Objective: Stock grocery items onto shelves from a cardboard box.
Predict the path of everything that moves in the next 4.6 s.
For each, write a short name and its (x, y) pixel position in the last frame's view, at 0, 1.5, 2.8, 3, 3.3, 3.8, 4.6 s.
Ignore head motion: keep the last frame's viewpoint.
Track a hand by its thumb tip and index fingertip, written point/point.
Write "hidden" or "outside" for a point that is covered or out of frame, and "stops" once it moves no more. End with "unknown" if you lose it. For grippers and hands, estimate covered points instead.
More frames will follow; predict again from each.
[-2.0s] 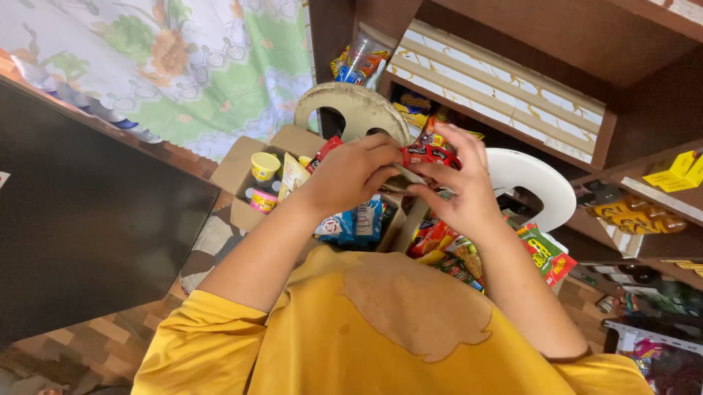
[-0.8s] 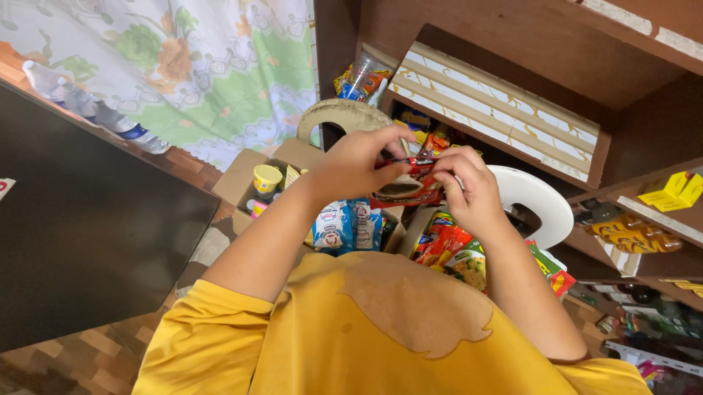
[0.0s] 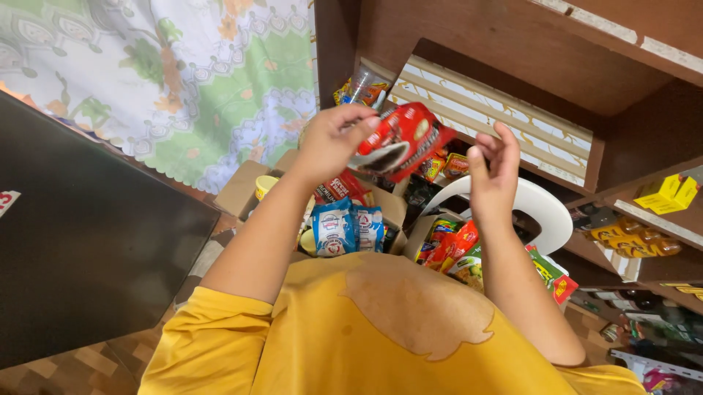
red Great Taste coffee pouch: (400, 143) (422, 139) (507, 138) (509, 142) (539, 105) outside outside
left hand: (374, 124)/(375, 117) (391, 106)/(404, 104) (474, 87)/(478, 84) (471, 94)/(476, 77) (472, 152)/(470, 125) (624, 50)/(620, 38) outside
right hand: (471, 151)/(496, 126) (465, 131)/(461, 122) (566, 129)/(558, 124) (572, 119)/(567, 115) (625, 86)/(618, 80) (667, 98)/(698, 64) outside

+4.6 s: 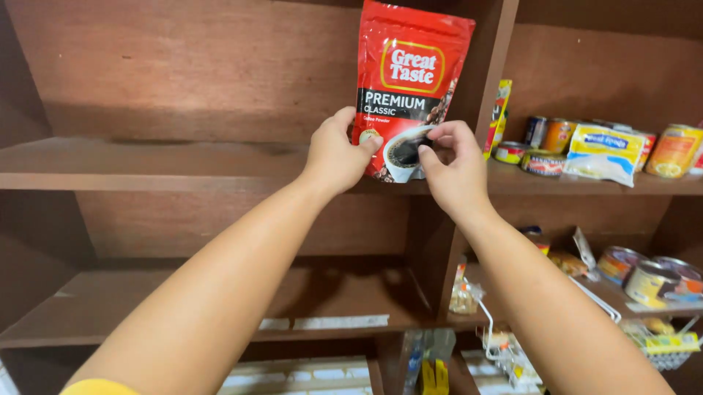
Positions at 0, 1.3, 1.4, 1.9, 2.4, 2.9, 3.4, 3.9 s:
red Great Taste coffee pouch: (406, 93) (400, 94) (401, 94) (402, 96) (405, 95) (402, 90) (387, 95) (387, 95)
left hand: (378, 137)/(367, 117) (388, 130)/(367, 115) (386, 132)/(368, 115) (384, 132)/(367, 110) (386, 146)/(390, 131) (394, 143)/(382, 124) (366, 138)/(366, 116) (234, 231)/(232, 200)
right hand: (421, 148)/(433, 137) (401, 136)/(411, 114) (400, 138)/(408, 118) (405, 138)/(408, 123) (400, 146)/(401, 138) (401, 147)/(403, 143) (367, 150)/(369, 145) (253, 223)/(257, 207)

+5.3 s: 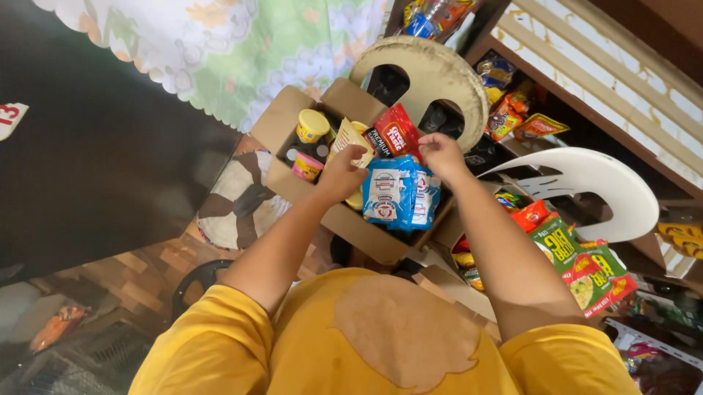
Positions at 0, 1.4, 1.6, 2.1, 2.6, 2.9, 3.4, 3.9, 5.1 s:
red Great Taste coffee pouch: (393, 135) (442, 107) (452, 128) (408, 186) (432, 210) (428, 217) (424, 217) (440, 199) (431, 211)
left hand: (366, 172)/(365, 151) (365, 225)/(387, 204) (394, 222)/(385, 188) (385, 184)/(384, 143) (411, 222)/(413, 201) (407, 213)/(424, 189) (404, 204)/(408, 198) (413, 200)/(414, 185) (417, 210)/(422, 200)
right hand: (420, 148)/(418, 142) (450, 122)/(450, 106) (473, 146)/(474, 119) (460, 219)/(474, 186) (451, 223)/(455, 214) (448, 230)/(474, 229) (425, 202)/(425, 192) (451, 214)/(451, 200) (428, 206)/(442, 195)

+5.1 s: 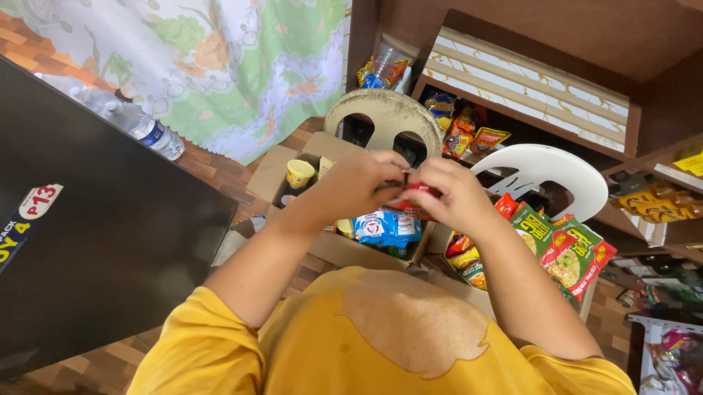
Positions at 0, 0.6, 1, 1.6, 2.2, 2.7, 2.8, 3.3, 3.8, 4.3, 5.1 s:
red Great Taste coffee pouch: (411, 197) (405, 169) (413, 179) (401, 153) (432, 157) (506, 135) (527, 130) (605, 94) outside outside outside
left hand: (397, 196)/(399, 188) (362, 144)/(361, 144) (393, 176)/(380, 122) (359, 128)/(384, 126) (387, 122)/(409, 113) (459, 94)/(470, 91) (480, 87)/(490, 81) (555, 37)/(569, 32) outside outside outside
right hand: (407, 193)/(417, 181) (452, 163)/(451, 164) (441, 169)/(444, 166) (459, 151)/(458, 138) (479, 143)/(483, 139) (553, 120)/(554, 116) (577, 112)/(579, 105) (645, 108)/(638, 104) outside outside outside

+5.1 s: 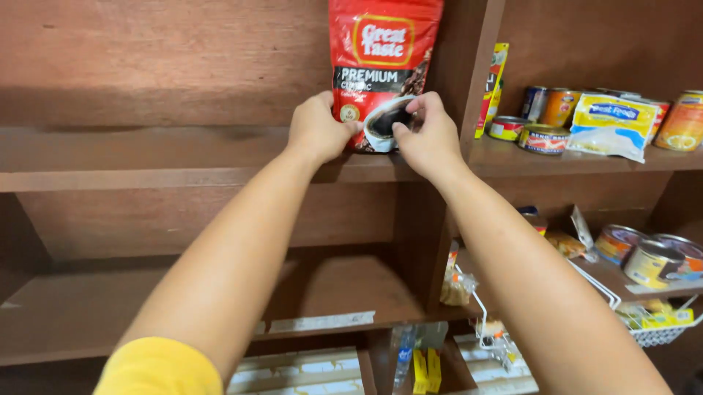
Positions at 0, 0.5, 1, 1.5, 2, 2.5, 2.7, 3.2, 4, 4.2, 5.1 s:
red Great Taste coffee pouch: (381, 69) (381, 74) (382, 78) (383, 78) (383, 78) (385, 79) (385, 79) (372, 96) (372, 96) hidden hidden
left hand: (361, 126)/(348, 109) (357, 127)/(347, 116) (355, 131)/(346, 110) (359, 133)/(350, 115) (365, 134)/(352, 115) (368, 136)/(354, 116) (368, 139)/(337, 101) (356, 127)/(358, 109) outside/(150, 359) outside outside
right hand: (398, 121)/(414, 108) (382, 124)/(400, 110) (387, 130)/(396, 131) (384, 133)/(393, 130) (388, 134)/(394, 127) (390, 134)/(397, 126) (394, 130)/(400, 123) (393, 116)/(394, 105) (258, 318)/(244, 302) outside outside

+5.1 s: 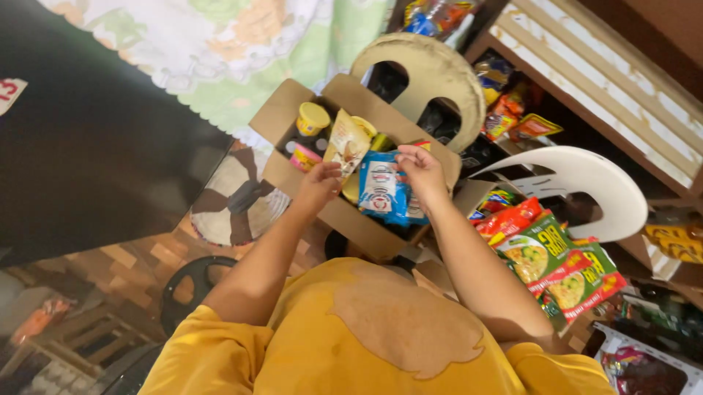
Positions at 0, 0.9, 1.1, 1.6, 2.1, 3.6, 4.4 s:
Coffee mate creamer pouch: (347, 146) (322, 178) (347, 167) (397, 146) (399, 154) (385, 173) (383, 162)
left hand: (337, 183)/(339, 166) (322, 158)/(318, 144) (346, 163)/(332, 109) (382, 167)/(385, 134) (382, 158)/(375, 138) (387, 167)/(390, 160) (376, 128)/(375, 123)
right hand: (401, 157)/(400, 148) (350, 210)/(338, 204) (370, 182)/(369, 152) (410, 164)/(412, 147) (427, 165)/(430, 152) (399, 154)/(398, 147) (413, 147)/(426, 141)

